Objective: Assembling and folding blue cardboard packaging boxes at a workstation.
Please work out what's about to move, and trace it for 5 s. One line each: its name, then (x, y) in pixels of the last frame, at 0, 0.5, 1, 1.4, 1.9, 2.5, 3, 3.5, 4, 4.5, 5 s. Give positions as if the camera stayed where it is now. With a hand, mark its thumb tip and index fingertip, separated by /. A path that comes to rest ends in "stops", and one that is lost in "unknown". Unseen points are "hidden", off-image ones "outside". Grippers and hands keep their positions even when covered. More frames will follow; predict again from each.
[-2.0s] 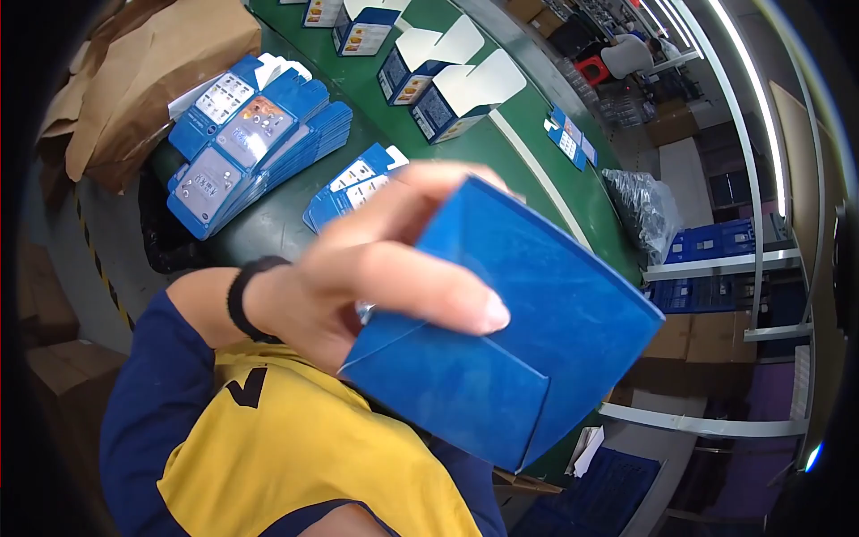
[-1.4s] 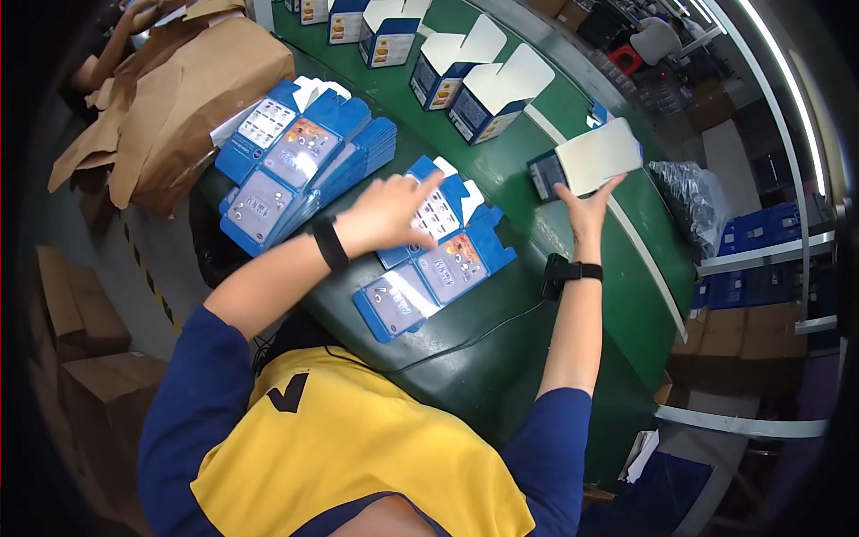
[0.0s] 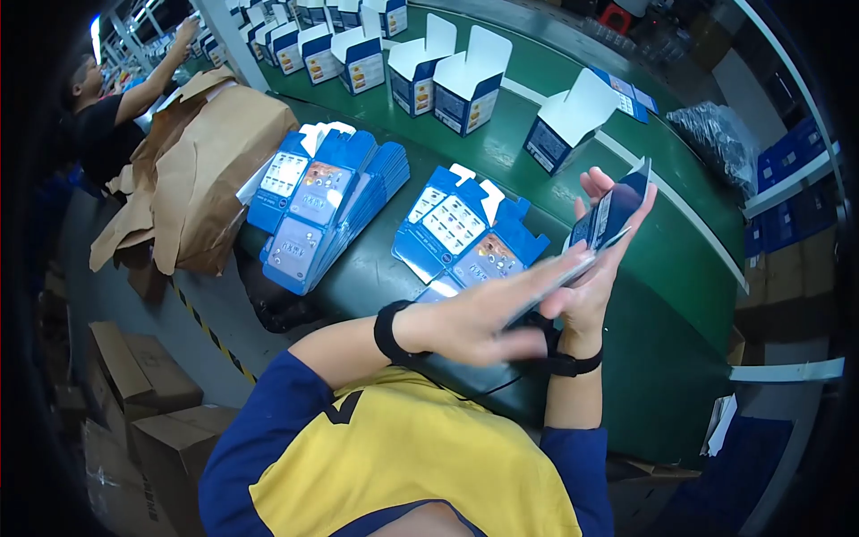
blue cardboard box: (565, 128) (565, 128) (565, 128) (565, 128) (565, 128) (565, 128) (606, 134) (570, 86) (525, 87) (497, 68) (497, 68)
blue cardboard box: (591, 242) (562, 241) (559, 261) (545, 256) (533, 273) (564, 241) (644, 196) (612, 136) (559, 117) stops
left hand: (532, 351)/(570, 255) (512, 251)/(550, 212) (520, 288)/(558, 261) (517, 280)/(566, 235) (511, 301)/(582, 231) (520, 299)/(553, 364) (581, 151)/(600, 126) (557, 108)/(548, 105) (546, 128)/(535, 115) (374, 293)/(374, 273) (370, 293)/(375, 269)
right hand: (517, 309)/(656, 184) (538, 315)/(632, 196) (600, 276)/(627, 189) (537, 277)/(576, 200) (520, 273)/(553, 201) (641, 259)/(618, 186) (614, 214)/(669, 211) (576, 173)/(638, 150) (574, 203)/(619, 166) (589, 387)/(613, 357) (565, 419)/(591, 390)

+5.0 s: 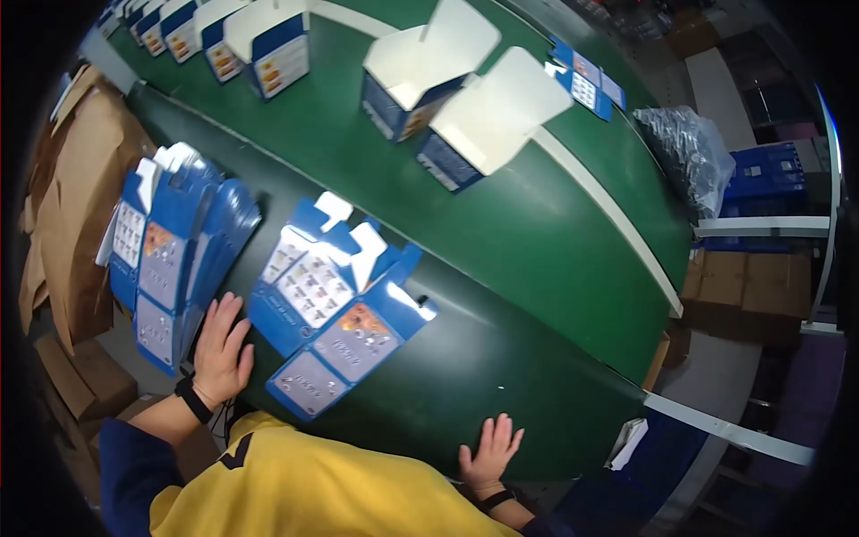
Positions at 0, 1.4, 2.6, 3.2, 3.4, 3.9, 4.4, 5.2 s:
blue cardboard box: (338, 311) (336, 319) (472, 422) (458, 454) (466, 465) (422, 487) (400, 461) (427, 464)
left hand: (243, 348)/(243, 324) (327, 320)/(313, 248) (419, 482)/(455, 399) (389, 391)/(412, 458) (401, 423)/(433, 460) (403, 472)/(414, 457) (389, 469)/(441, 461) (391, 464)/(473, 397)
right hand: (460, 445)/(488, 420) (381, 370)/(414, 314) (421, 438)/(549, 291) (457, 493)/(547, 356) (496, 480)/(581, 369) (429, 481)/(481, 476) (394, 434)/(436, 367) (481, 424)/(529, 348)

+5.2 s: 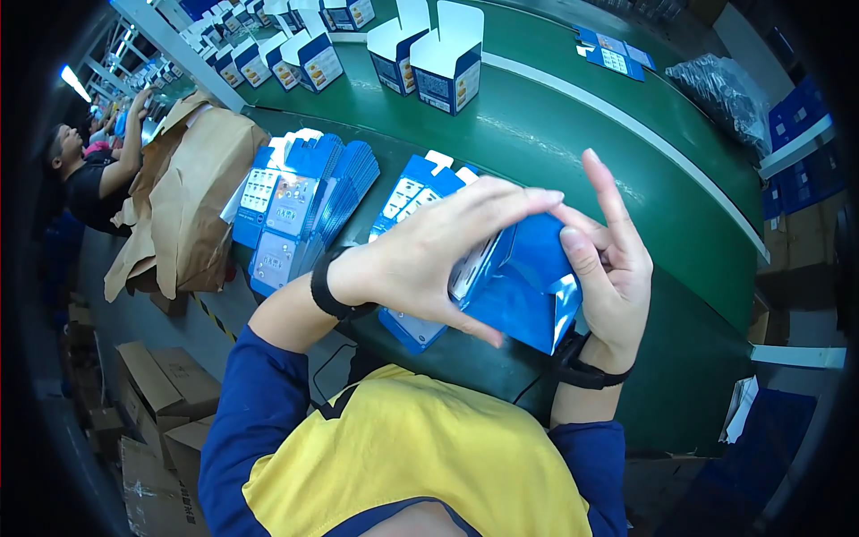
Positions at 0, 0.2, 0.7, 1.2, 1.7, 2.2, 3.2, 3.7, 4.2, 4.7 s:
blue cardboard box: (521, 275) (514, 280) (520, 263) (535, 140) (602, 103) stops
blue cardboard box: (419, 201) (419, 201) (419, 201) (419, 201) (445, 251) (469, 215) (453, 256) (465, 250) (447, 253) (437, 252)
left hand: (490, 334)/(548, 198) (482, 316)/(553, 213) (497, 266)/(563, 222) (448, 196)/(492, 222) (439, 245)/(443, 173) (429, 199)/(419, 149) (453, 263)/(439, 155) (468, 274)/(495, 266) (469, 280)/(495, 232) (467, 283)/(509, 217)
right hand: (564, 231)/(582, 162) (532, 254)/(561, 166) (588, 254)/(631, 153) (568, 178)/(562, 141) (565, 163)/(619, 137) (502, 276)/(535, 223) (476, 337)/(545, 169) (508, 266)/(571, 157) (500, 287)/(532, 205) (493, 253)/(511, 184)

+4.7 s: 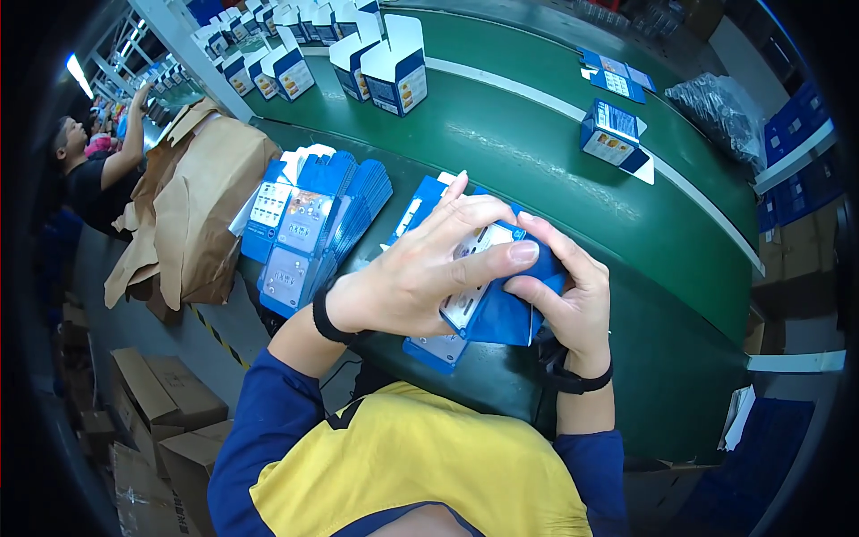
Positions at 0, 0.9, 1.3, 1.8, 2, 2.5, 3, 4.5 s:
blue cardboard box: (354, 63) (354, 63) (620, 126) (535, 80) (524, 77) (503, 74) stops
blue cardboard box: (499, 285) (706, 188) (714, 201) (601, 110) (542, 105) stops
blue cardboard box: (423, 222) (423, 222) (423, 222) (423, 222) (423, 222) (455, 287) (440, 304) (570, 342)
left hand: (485, 304)/(539, 247) (563, 145)/(601, 127) (621, 158)/(624, 149) (542, 124)/(535, 120) (537, 124)/(533, 110) (431, 266)/(436, 208) (433, 205)/(410, 173) (510, 325)/(531, 283)
right hand: (513, 276)/(530, 211) (660, 212)/(683, 196) (644, 237)/(702, 226) (563, 165)/(611, 126) (576, 187)/(615, 144) (495, 293)/(519, 256) (474, 308)/(521, 245) (578, 309)/(612, 218)

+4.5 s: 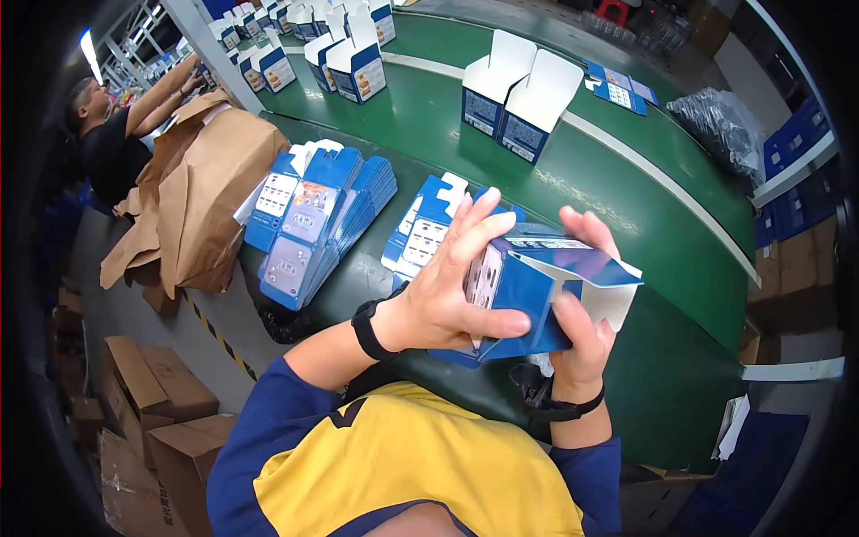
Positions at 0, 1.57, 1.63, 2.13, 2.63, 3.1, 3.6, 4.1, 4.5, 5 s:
blue cardboard box: (544, 293) (510, 309) (512, 309) (556, 326) (503, 226) (548, 111) (533, 136) stops
blue cardboard box: (429, 231) (429, 231) (429, 231) (429, 231) (429, 231) (429, 231) (429, 231) (429, 231) (458, 268) (483, 265)
left hand: (502, 315)/(522, 273) (483, 360)/(545, 277) (484, 364)/(547, 280) (533, 346)/(580, 291) (475, 274)/(507, 300) (433, 233)/(436, 173) (432, 276)/(432, 206) (439, 281)/(432, 213) (438, 249)/(419, 176) (469, 260)/(473, 178)
right hand: (565, 298)/(600, 216) (516, 313)/(532, 241) (517, 304)/(538, 235) (612, 306)/(615, 220) (553, 208)/(525, 195) (548, 158)/(605, 120) (578, 137)/(614, 90) (767, 171)/(767, 158) (524, 273)/(525, 256) (480, 316)/(551, 229)

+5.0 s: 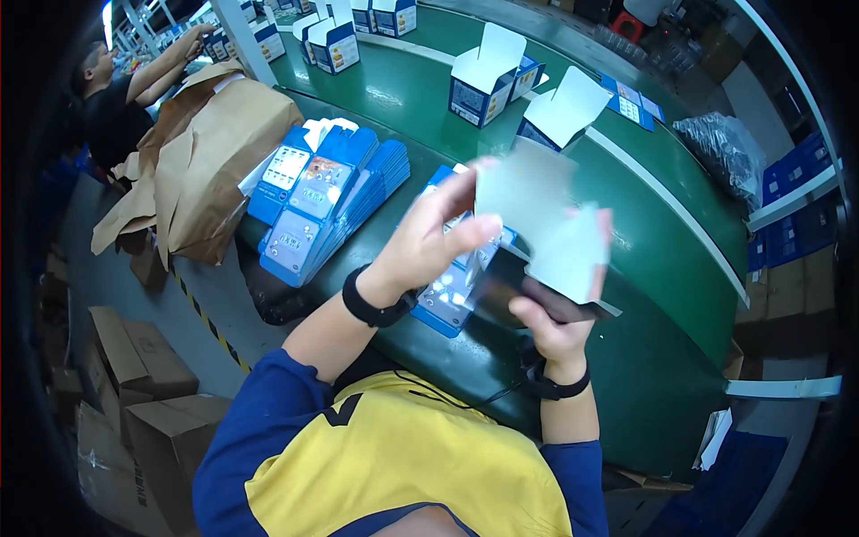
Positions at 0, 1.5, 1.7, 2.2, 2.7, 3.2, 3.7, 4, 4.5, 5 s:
blue cardboard box: (544, 235) (558, 268) (573, 259) (574, 268) (593, 245) (596, 130) (577, 110) stops
blue cardboard box: (450, 282) (450, 282) (450, 282) (450, 282) (450, 282) (450, 282) (468, 234) (521, 193) (589, 194) (552, 251)
left hand: (502, 240)/(498, 166) (494, 291)/(527, 277) (500, 292)/(527, 273) (499, 315)/(545, 269) (524, 324)/(584, 283) (456, 245)/(456, 166) (447, 220)/(430, 150) (463, 188)/(446, 150) (509, 263)/(526, 208) (483, 251)/(513, 180)
right hand: (499, 302)/(574, 221) (547, 301)/(578, 217) (537, 319)/(573, 243) (524, 285)/(546, 235) (634, 276)/(627, 206) (571, 168)/(618, 137) (513, 256)/(549, 226) (528, 253)/(552, 213) (520, 281)/(603, 191) (516, 328)/(600, 189)

